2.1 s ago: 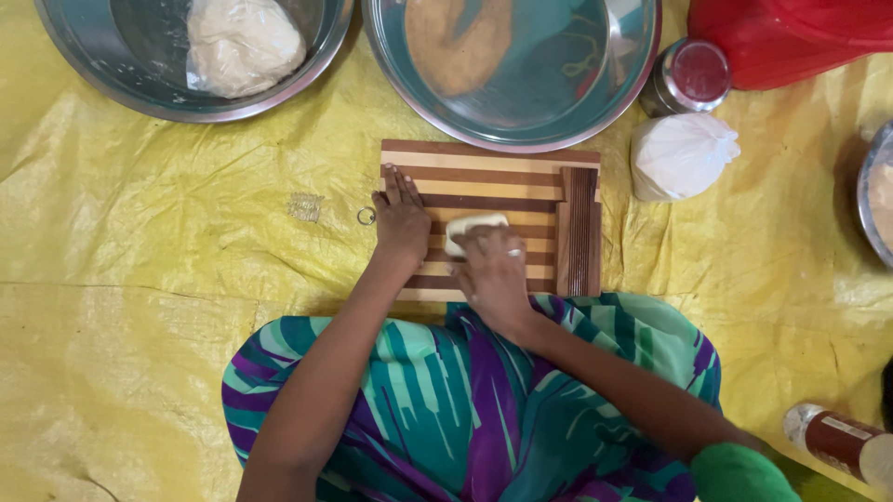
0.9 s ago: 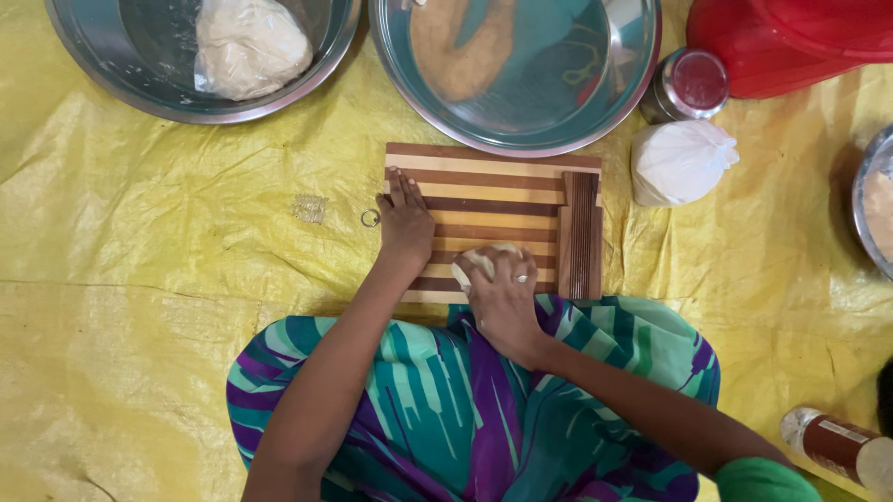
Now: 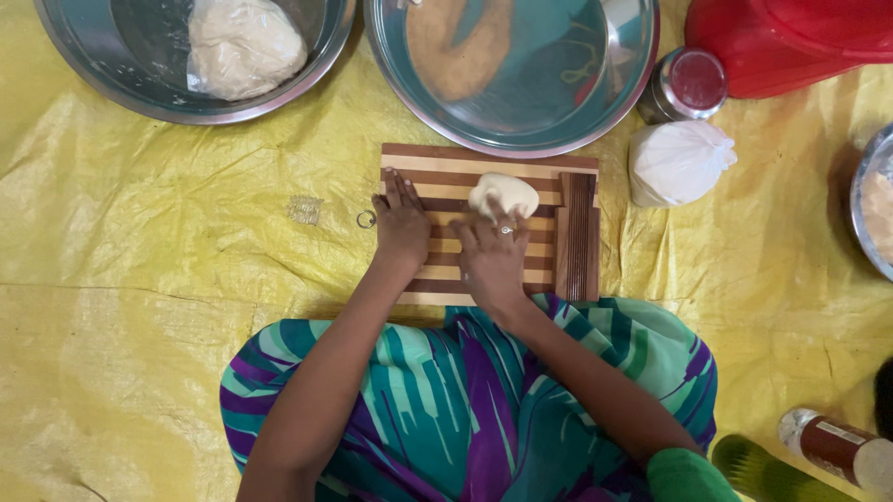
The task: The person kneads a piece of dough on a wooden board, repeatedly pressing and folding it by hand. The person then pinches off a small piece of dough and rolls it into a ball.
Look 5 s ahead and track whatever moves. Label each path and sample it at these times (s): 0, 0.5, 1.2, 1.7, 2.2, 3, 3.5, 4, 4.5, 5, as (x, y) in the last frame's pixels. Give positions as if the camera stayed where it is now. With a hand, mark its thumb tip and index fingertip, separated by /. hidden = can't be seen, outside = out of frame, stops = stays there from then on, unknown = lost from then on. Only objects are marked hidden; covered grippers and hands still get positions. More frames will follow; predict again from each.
lump of pale dough: (504, 198) (494, 184) (486, 223) (478, 175) (489, 212) (476, 193) (482, 231) (483, 200) (478, 214) (478, 214)
left hand: (414, 227)/(405, 175) (415, 222)/(402, 178) (419, 217)/(405, 174) (420, 230)/(414, 196) (419, 221)/(408, 175) stops
right hand: (471, 239)/(461, 214) (450, 194)/(467, 181) (448, 270)/(466, 237) (438, 174)/(458, 170) (445, 250)/(469, 221) (449, 160)/(461, 170) (492, 258)/(467, 224) (480, 214)/(469, 182) (474, 227)/(458, 205) (467, 242)/(455, 204)

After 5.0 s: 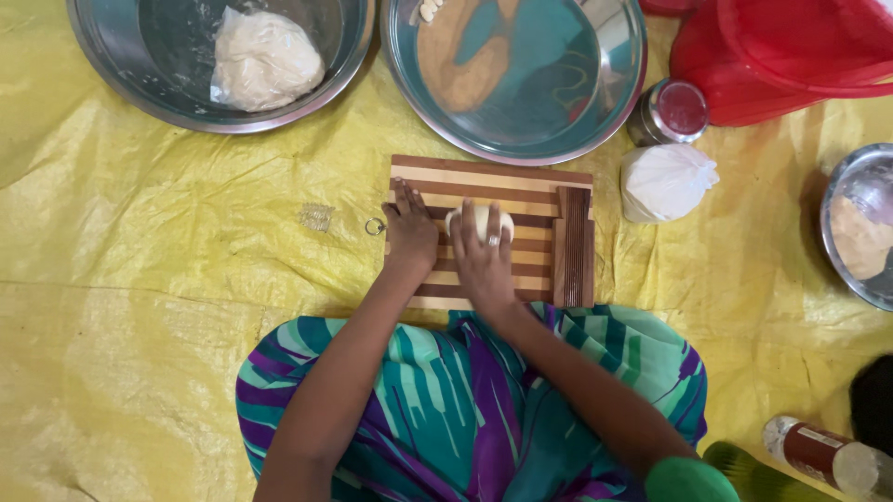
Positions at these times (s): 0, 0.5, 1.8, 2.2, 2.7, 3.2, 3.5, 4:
lump of pale dough: (480, 226) (475, 198) (479, 228) (474, 232) (479, 244) (476, 240) (491, 219) (486, 223)
right hand: (468, 252)/(459, 215) (466, 203)/(458, 193) (471, 262)/(450, 230) (443, 254)/(445, 205) (516, 213)/(510, 203) (433, 258)/(442, 231) (490, 198)/(490, 197) (452, 237)/(465, 218)

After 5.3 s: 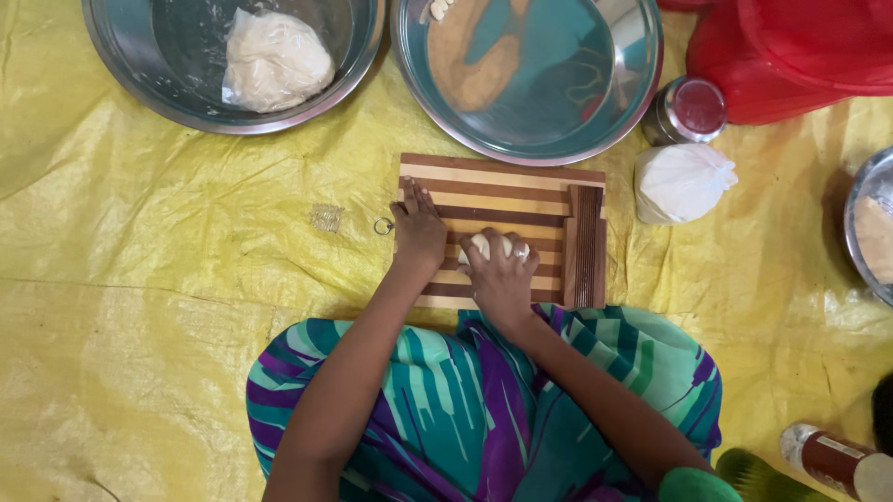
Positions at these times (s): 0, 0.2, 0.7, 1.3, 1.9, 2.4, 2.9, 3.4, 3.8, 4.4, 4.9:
lump of pale dough: (493, 251) (492, 233) (498, 220) (508, 205) (496, 228) (499, 254) (488, 243) (501, 219) (515, 216) (498, 202) (516, 223)
left hand: (432, 230)/(421, 190) (431, 228)/(420, 190) (430, 231)/(420, 189) (432, 231)/(421, 189) (433, 227)/(420, 188) (430, 231)/(421, 188) (431, 230)/(421, 188) (427, 254)/(420, 187) (491, 251)/(513, 190) (512, 243)/(536, 208) (509, 258)/(490, 217)
right hand: (459, 267)/(463, 240) (473, 236)/(482, 223) (479, 234)/(494, 219) (469, 196)/(493, 188) (464, 233)/(482, 218) (453, 276)/(478, 238) (455, 245)/(470, 238) (465, 256)/(486, 225) (556, 242)/(564, 225) (525, 229)/(537, 216) (551, 213)/(542, 201)

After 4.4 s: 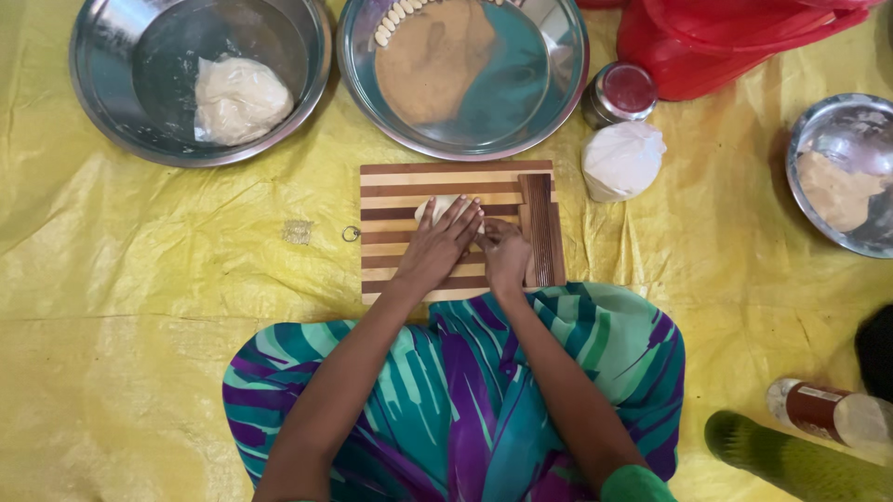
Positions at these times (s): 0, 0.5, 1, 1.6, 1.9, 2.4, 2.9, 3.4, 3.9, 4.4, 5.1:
lump of pale dough: (449, 215) (467, 231) (463, 222) (458, 223) (457, 229) (464, 253) (456, 221) (466, 243) (459, 221) (457, 217) (442, 218)
left hand: (464, 249)/(481, 214) (459, 262)/(439, 228) (459, 299)/(459, 253) (451, 310)/(463, 258) (454, 301)/(465, 253) (437, 282)/(449, 279) (413, 277)/(412, 265) (419, 277)/(415, 262) (420, 277)/(416, 264) (423, 277)/(419, 265) (421, 279)/(418, 271)
right hand: (477, 236)/(488, 223) (496, 217)/(489, 208) (451, 200)/(465, 195) (440, 172)/(449, 189) (436, 188)/(448, 191) (457, 269)/(462, 262) (455, 227)/(449, 208) (458, 276)/(451, 241) (422, 244)/(436, 221) (428, 243)/(438, 211) (414, 231)/(427, 218)

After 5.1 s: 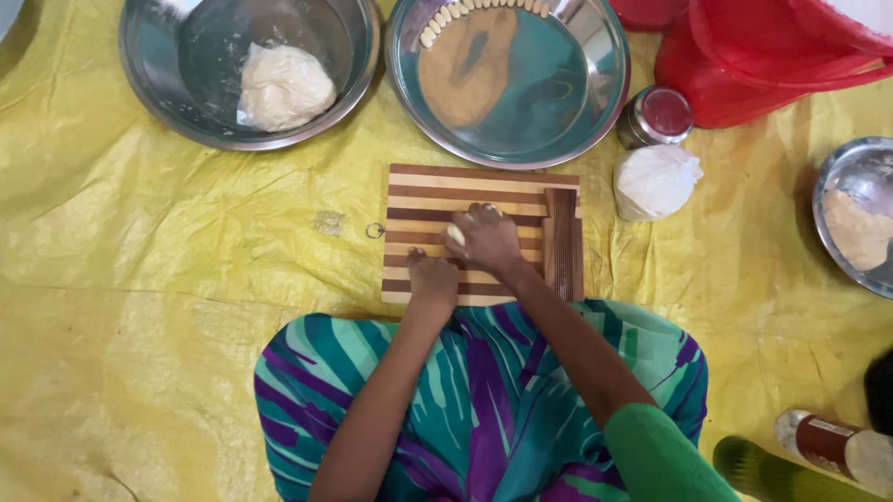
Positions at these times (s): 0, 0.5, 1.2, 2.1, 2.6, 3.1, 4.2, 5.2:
lump of pale dough: (474, 226) (486, 270) (492, 274) (489, 275) (489, 275) (487, 275) stops
left hand: (444, 285)/(441, 277) (451, 279)/(446, 265) (501, 292)/(510, 240) (505, 283)/(507, 262) (504, 284)/(506, 260) (502, 282)/(515, 261) (503, 280)/(517, 268) (502, 276)/(509, 266)
right hand: (445, 236)/(459, 224) (459, 297)/(467, 259) (504, 288)/(512, 261) (513, 291)/(521, 268) (511, 279)/(513, 267) (514, 279)/(517, 270) (522, 272)/(519, 270) (515, 277)/(519, 270)

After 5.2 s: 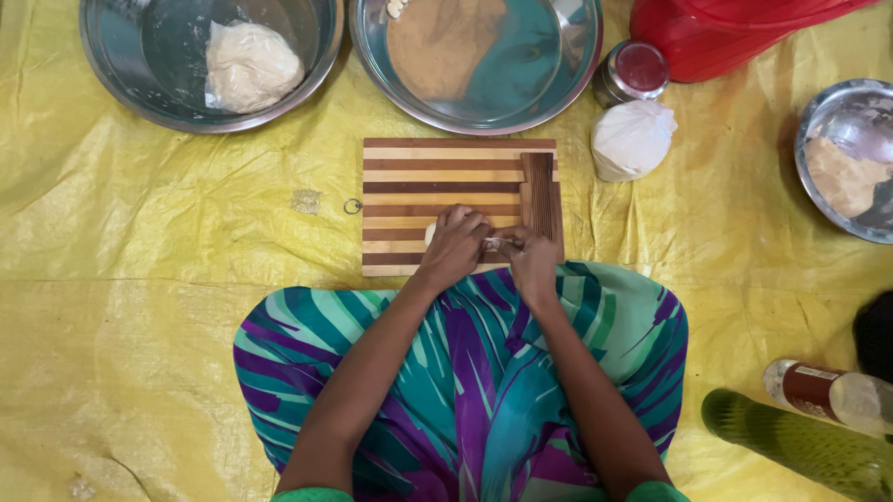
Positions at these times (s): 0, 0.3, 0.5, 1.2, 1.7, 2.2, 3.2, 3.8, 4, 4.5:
lump of pale dough: (458, 237) (456, 237) (451, 240) (376, 213) (409, 218) (395, 234) stops
small piece of dough: (497, 244) (507, 248) (524, 231) (510, 231) (568, 223) (559, 235) (582, 223) (515, 226) (450, 262) hidden
dark grooved wooden block: (541, 208) (541, 208) (541, 208) (541, 208) (541, 208) (541, 208) (541, 208) (509, 228) (519, 230) (519, 230)
left hand: (482, 243)/(488, 232) (485, 239)/(485, 233) (484, 246)/(479, 224) (418, 222)/(377, 183) (456, 222)/(422, 191) (436, 242)/(406, 204) (522, 321)/(516, 314) (458, 234)/(468, 225) (436, 224)/(467, 210) (469, 256)/(482, 215)
right hand: (493, 242)/(497, 235) (509, 245)/(510, 239) (523, 240)/(522, 225) (508, 240)/(513, 223) (573, 227)/(573, 220) (545, 230)/(552, 231) (560, 221)/(577, 213) (510, 228)/(512, 208) (456, 269)/(460, 254) (477, 289)/(477, 213)

